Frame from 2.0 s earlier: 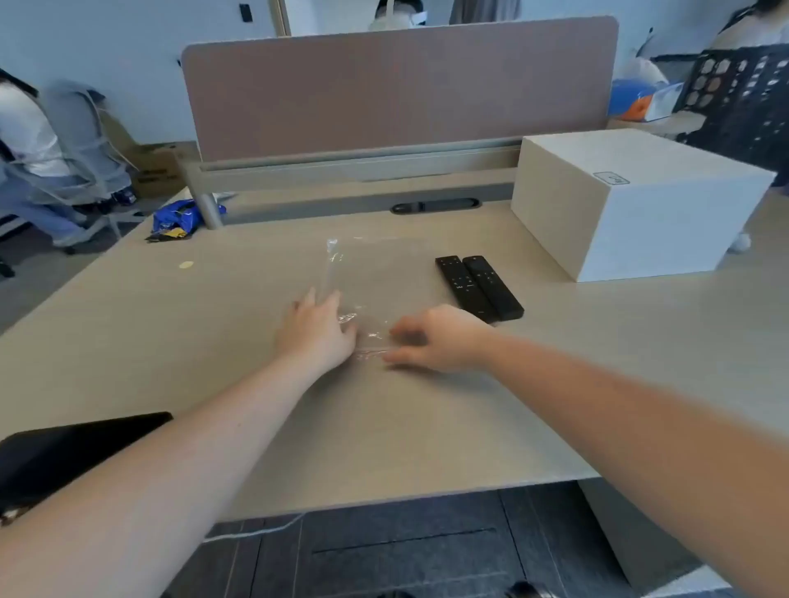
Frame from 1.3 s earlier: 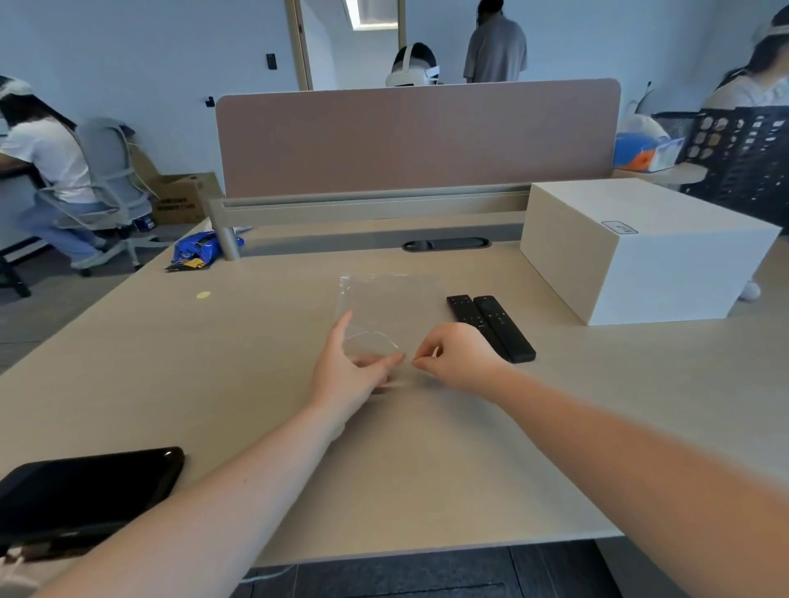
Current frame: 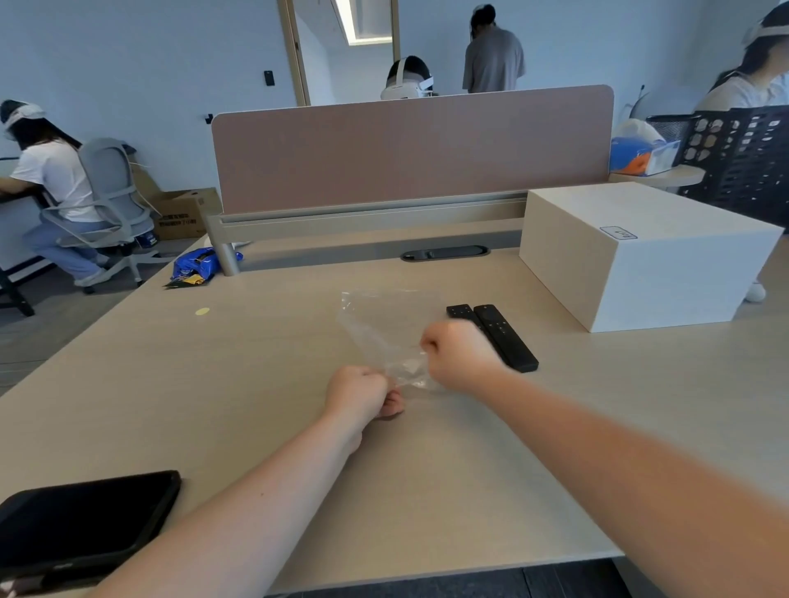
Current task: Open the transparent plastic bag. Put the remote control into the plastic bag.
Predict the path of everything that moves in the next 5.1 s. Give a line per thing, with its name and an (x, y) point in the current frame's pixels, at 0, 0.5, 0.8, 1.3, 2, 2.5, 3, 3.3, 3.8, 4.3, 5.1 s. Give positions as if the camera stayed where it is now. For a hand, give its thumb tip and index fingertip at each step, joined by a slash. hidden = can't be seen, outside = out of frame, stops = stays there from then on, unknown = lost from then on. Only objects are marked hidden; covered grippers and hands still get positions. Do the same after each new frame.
transparent plastic zip bag: (394, 335) (404, 341) (398, 365) (417, 353) (391, 352) (379, 359) (378, 363) (394, 360) (395, 344) (389, 355) (401, 362)
black remote control: (462, 316) (462, 316) (470, 321) (479, 328) (447, 303) (445, 377) (429, 406) (419, 384) (394, 358) stops
black remote control: (505, 338) (505, 338) (505, 338) (505, 338) (505, 338) (505, 338) (505, 338) (505, 338) (505, 338) (505, 338) (473, 282)
left hand: (384, 391)/(396, 388) (388, 384)/(366, 383) (397, 328)/(395, 316) (399, 322)/(401, 329) (374, 326)/(365, 342) (341, 329)/(347, 335) (350, 326)/(357, 337) (378, 330)/(380, 343) (399, 338)/(396, 353) (389, 346)/(383, 361) (396, 325)/(394, 341)
right hand: (436, 347)/(425, 351) (466, 301)/(462, 308) (426, 309)/(423, 306) (496, 365)/(490, 353) (472, 319)/(472, 295) (467, 364)/(461, 368) (452, 391)/(455, 402) (437, 378)/(449, 393) (392, 385)/(400, 383) (421, 359)/(433, 373) (494, 304)/(484, 304)

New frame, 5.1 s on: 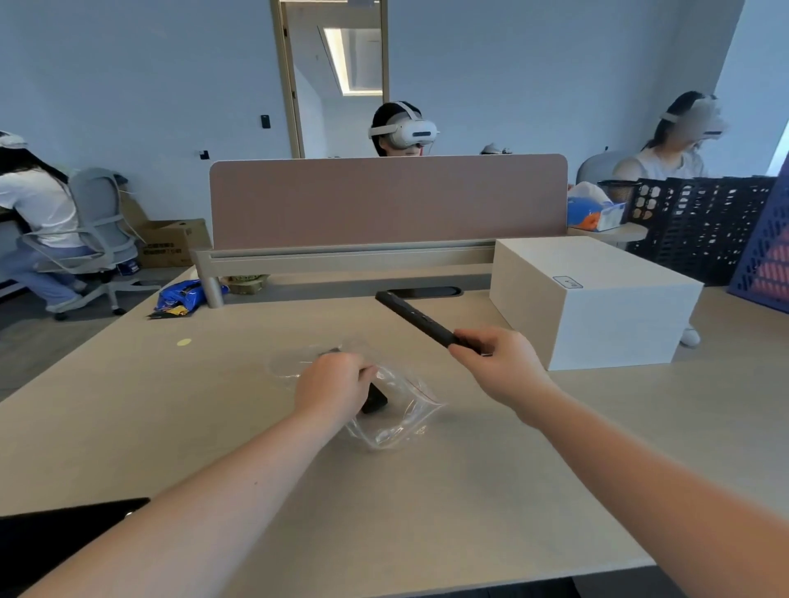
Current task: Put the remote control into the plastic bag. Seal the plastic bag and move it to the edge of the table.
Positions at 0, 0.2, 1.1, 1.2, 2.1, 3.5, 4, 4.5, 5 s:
transparent plastic zip bag: (372, 395) (368, 398) (368, 385) (369, 385) (361, 386) (351, 385) (343, 385) stops
black remote control: (367, 391) (367, 391) (367, 391) (367, 391) (367, 391) (350, 384) (341, 384) (331, 385) (326, 387)
black remote control: (428, 324) (399, 358) (392, 385) (387, 386) (369, 364) (382, 376) (377, 372) (373, 373) (371, 375)
left hand: (369, 359)/(366, 375) (359, 363)/(356, 381) (372, 366)/(373, 375) (370, 369)/(372, 378) (368, 379)/(367, 387) (279, 441)/(278, 443) (299, 430)/(291, 435) (288, 418)/(289, 422) (304, 428)/(306, 432)
right hand: (454, 343)/(446, 342) (445, 362)/(436, 356) (401, 406)/(407, 405) (394, 402)/(401, 400) (419, 400)/(407, 393) (418, 430)/(406, 427) (383, 440)/(371, 419) (354, 415)/(352, 420) (326, 422)/(337, 439)

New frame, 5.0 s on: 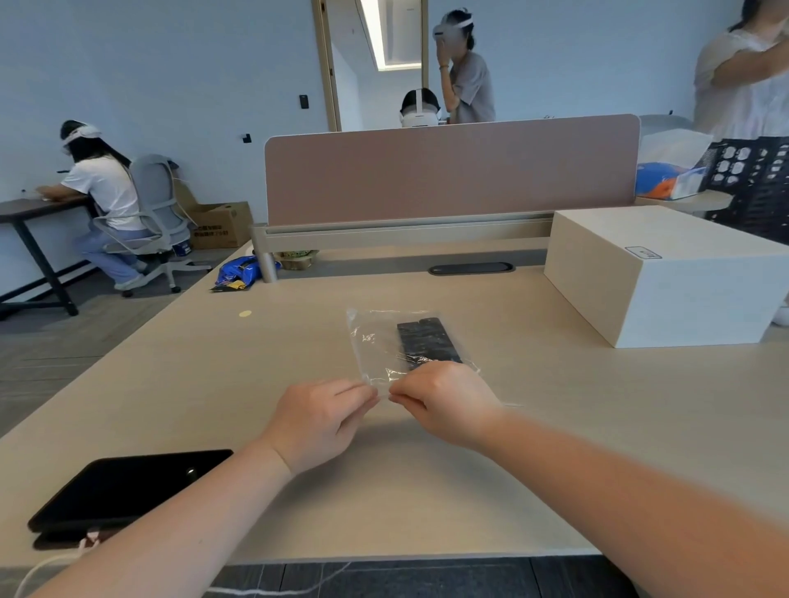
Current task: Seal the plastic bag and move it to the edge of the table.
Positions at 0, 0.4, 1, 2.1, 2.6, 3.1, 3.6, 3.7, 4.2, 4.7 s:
left hand: (374, 392)/(373, 397) (379, 390)/(380, 397) (374, 397)/(374, 403) (388, 395)/(389, 402) (386, 395)/(389, 404) (367, 391)/(371, 399) (441, 399)/(434, 355) (456, 393)/(445, 383) (452, 389)/(451, 388) (453, 392)/(452, 391)
right hand: (395, 387)/(403, 404) (407, 400)/(416, 411) (403, 403)/(416, 417) (400, 404)/(410, 418) (401, 394)/(395, 399) (451, 406)/(450, 407) (457, 391)/(454, 395) (453, 390)/(450, 393) stops

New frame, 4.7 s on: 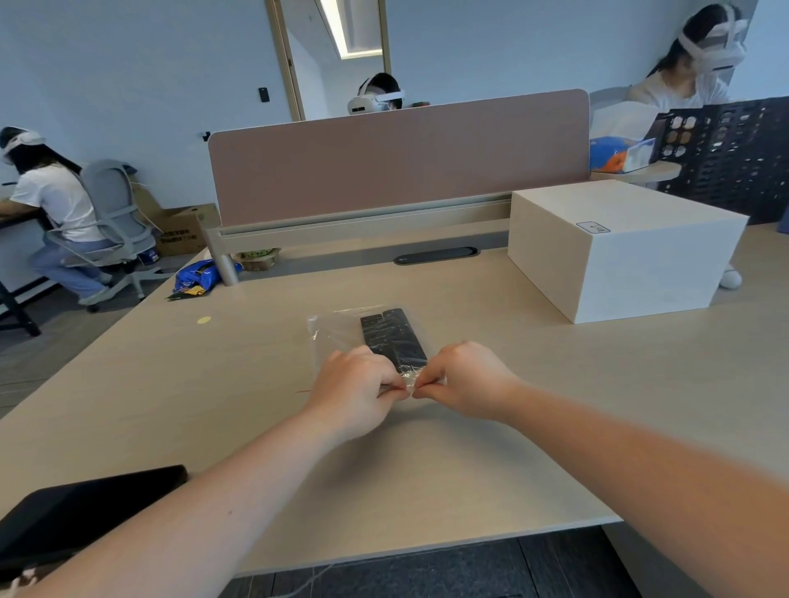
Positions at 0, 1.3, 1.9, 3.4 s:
transparent plastic zip bag: (370, 349) (371, 364) (376, 374) (470, 282)
black remote control: (378, 342) (378, 351) (378, 350) (474, 275)
black remote control: (404, 338) (403, 342) (404, 340) (487, 267)
left hand: (410, 383)/(410, 382) (320, 405)/(314, 419) (296, 370)/(293, 379) (404, 284)/(399, 294)
right hand: (410, 384)/(407, 383) (445, 383)/(430, 389) (452, 326)/(445, 330) (501, 258)/(503, 245)

